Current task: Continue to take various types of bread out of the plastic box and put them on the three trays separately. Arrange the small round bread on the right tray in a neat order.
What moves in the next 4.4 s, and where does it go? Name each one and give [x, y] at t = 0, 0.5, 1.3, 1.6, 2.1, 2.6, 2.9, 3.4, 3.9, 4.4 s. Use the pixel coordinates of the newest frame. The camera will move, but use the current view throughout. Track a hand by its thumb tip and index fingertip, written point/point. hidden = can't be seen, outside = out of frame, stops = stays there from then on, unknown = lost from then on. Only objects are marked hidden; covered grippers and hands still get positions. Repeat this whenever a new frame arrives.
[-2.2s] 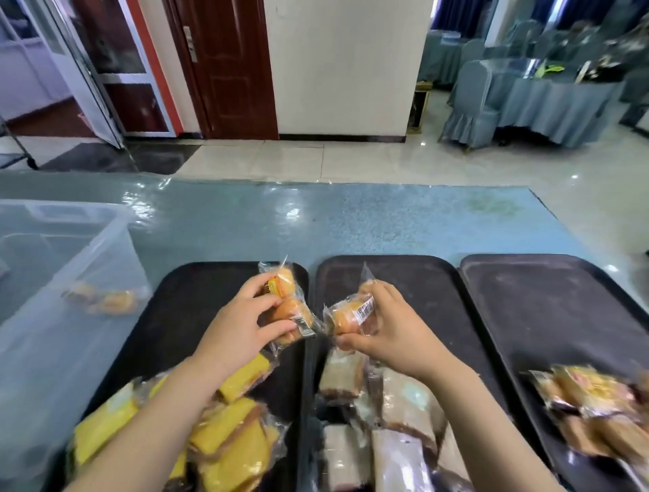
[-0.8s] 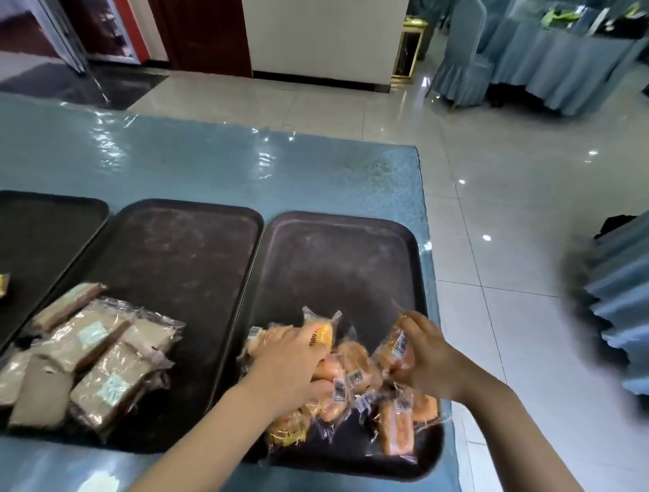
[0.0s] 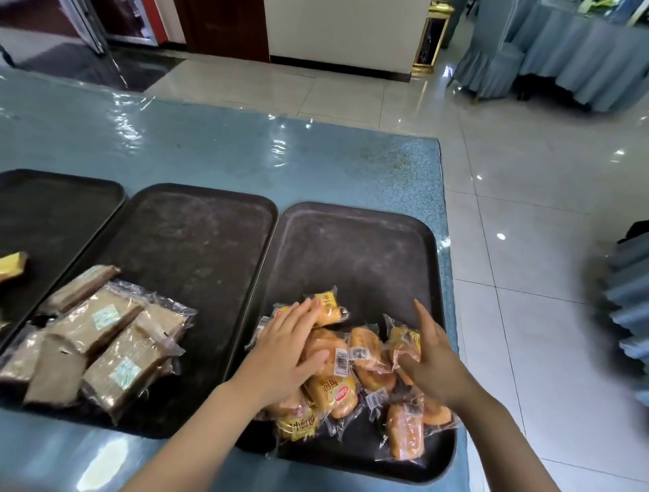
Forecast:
left hand: [327, 346]/[322, 298] [93, 316]/[112, 286] outside outside outside outside outside outside outside outside
right hand: [396, 352]/[414, 296] [203, 317]/[229, 271] outside outside outside outside outside outside outside outside

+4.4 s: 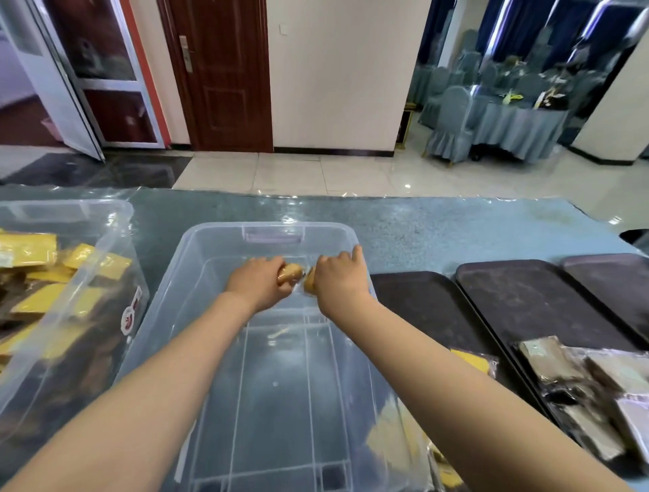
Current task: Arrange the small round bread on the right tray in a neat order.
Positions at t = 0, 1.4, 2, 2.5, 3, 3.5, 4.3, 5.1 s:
wrapped small round bun: [290, 273] [546, 350] outside outside outside hidden hidden hidden
wrapped small round bun: [312, 279] [618, 352] outside outside outside outside [636, 274] [597, 262]
left hand: [288, 284]/[281, 273] [576, 362]/[561, 326] outside outside outside outside [631, 273]/[608, 261] [615, 279]/[594, 263]
right hand: [326, 281]/[328, 264] [631, 372]/[619, 342] outside outside outside outside [639, 265]/[635, 270] [611, 263]/[606, 262]

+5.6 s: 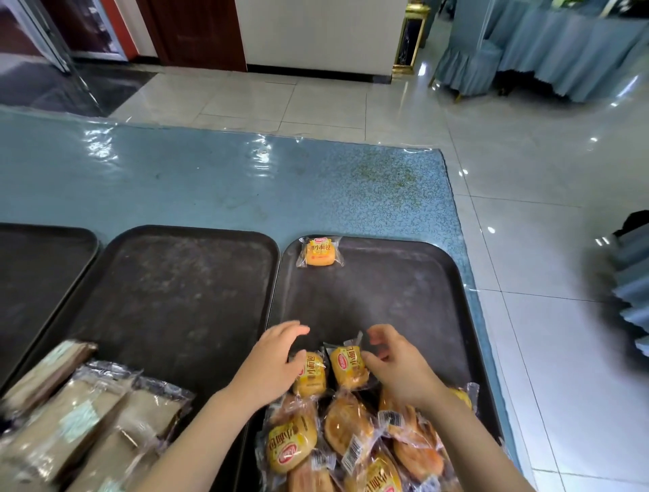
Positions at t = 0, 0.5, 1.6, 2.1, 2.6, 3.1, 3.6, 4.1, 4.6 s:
wrapped small round bun: [349, 366] [351, 364] [354, 396] [339, 410] [347, 383] [354, 305] [369, 252] stops
left hand: [305, 346]/[310, 321] [310, 419]/[312, 381] [357, 429]/[358, 397] [327, 411]/[337, 389] [322, 372]/[336, 371] [325, 324]/[323, 309] [331, 345]/[333, 327] [328, 291]/[323, 262] [327, 276]/[332, 249]
right hand: [363, 351]/[368, 330] [360, 363]/[372, 353] [363, 428]/[377, 431] [374, 433]/[394, 408] [372, 397]/[367, 385] [379, 310]/[374, 310] [385, 257]/[384, 256] [395, 255]/[393, 259] [369, 272]/[370, 250]

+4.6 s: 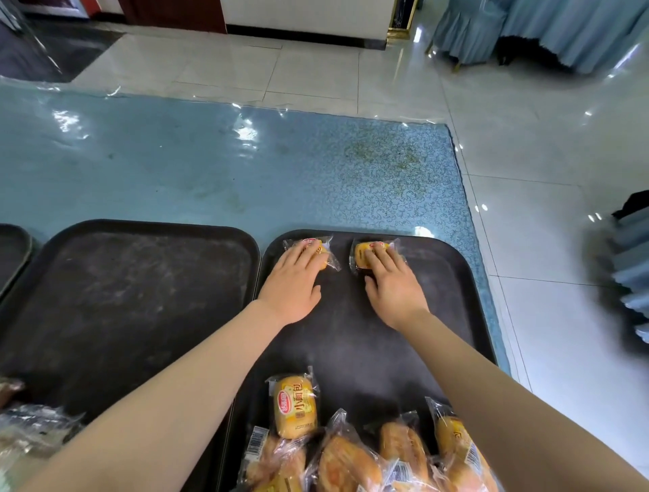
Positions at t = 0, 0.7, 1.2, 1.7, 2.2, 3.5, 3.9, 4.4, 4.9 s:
wrapped small round bun: [469, 469] [469, 469] [469, 469] [475, 470] outside outside [383, 491] [452, 299] [433, 264]
left hand: [318, 283]/[325, 249] [321, 349]/[328, 314] [321, 487]/[335, 441] outside/[334, 473] outside outside [352, 449]/[346, 444] [371, 418]/[373, 396] [373, 417]/[378, 424]
right hand: [368, 277]/[369, 249] [418, 382]/[427, 337] [453, 484]/[472, 443] outside/[496, 466] outside outside outside [474, 305]/[492, 306] [447, 256]/[464, 259]

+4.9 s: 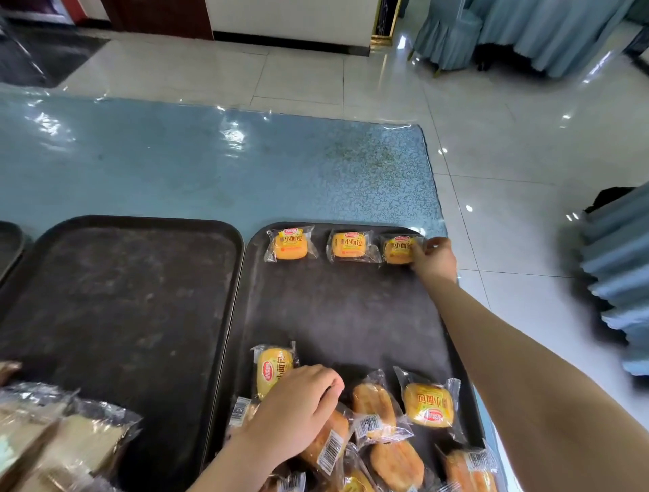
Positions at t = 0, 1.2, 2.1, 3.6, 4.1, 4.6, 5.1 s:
wrapped small round bun: [428, 404] [426, 408] [398, 448] [279, 412] [278, 336] [285, 278] [286, 283]
left hand: [339, 377]/[345, 386] [329, 426]/[335, 394] outside/[361, 462] [238, 394]/[253, 392] [236, 325]/[252, 328] [256, 352]/[264, 337] [257, 376]/[268, 352]
right hand: [412, 241]/[428, 245] [426, 424]/[427, 379] [390, 483]/[412, 437] [311, 421]/[303, 408] [312, 339]/[305, 338] [310, 278]/[307, 277] [336, 303]/[338, 296]

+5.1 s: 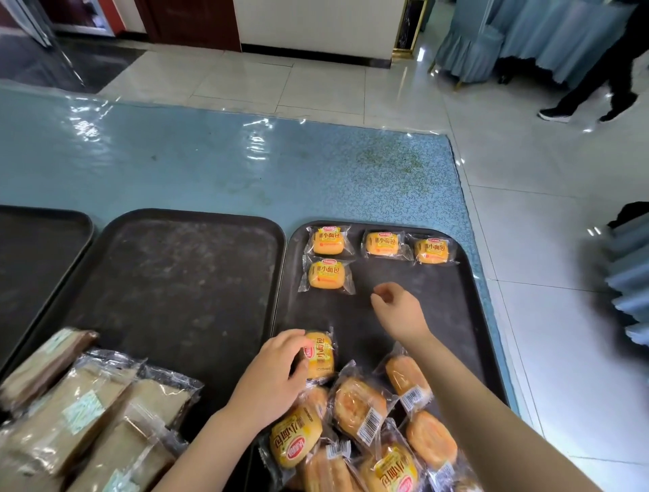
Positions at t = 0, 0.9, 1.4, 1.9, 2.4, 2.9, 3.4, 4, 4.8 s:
wrapped small round bun: [408, 377] [404, 372] [420, 424] [394, 479] [400, 466] [382, 427] [392, 292] [393, 281] [390, 291]
left hand: [308, 355]/[316, 335] [327, 428]/[344, 409] [354, 432]/[367, 398] [367, 441]/[366, 423] [351, 417]/[359, 417] [330, 385]/[336, 389] [340, 391]/[348, 371] [344, 403]/[357, 382] [347, 443]/[368, 419]
right hand: [375, 294]/[376, 289] [411, 402]/[419, 378] [459, 448]/[432, 454] [427, 458]/[403, 465] [432, 455]/[425, 456] [417, 407]/[408, 411] [412, 297]/[410, 296] [379, 308]/[377, 281] [455, 469]/[472, 446]

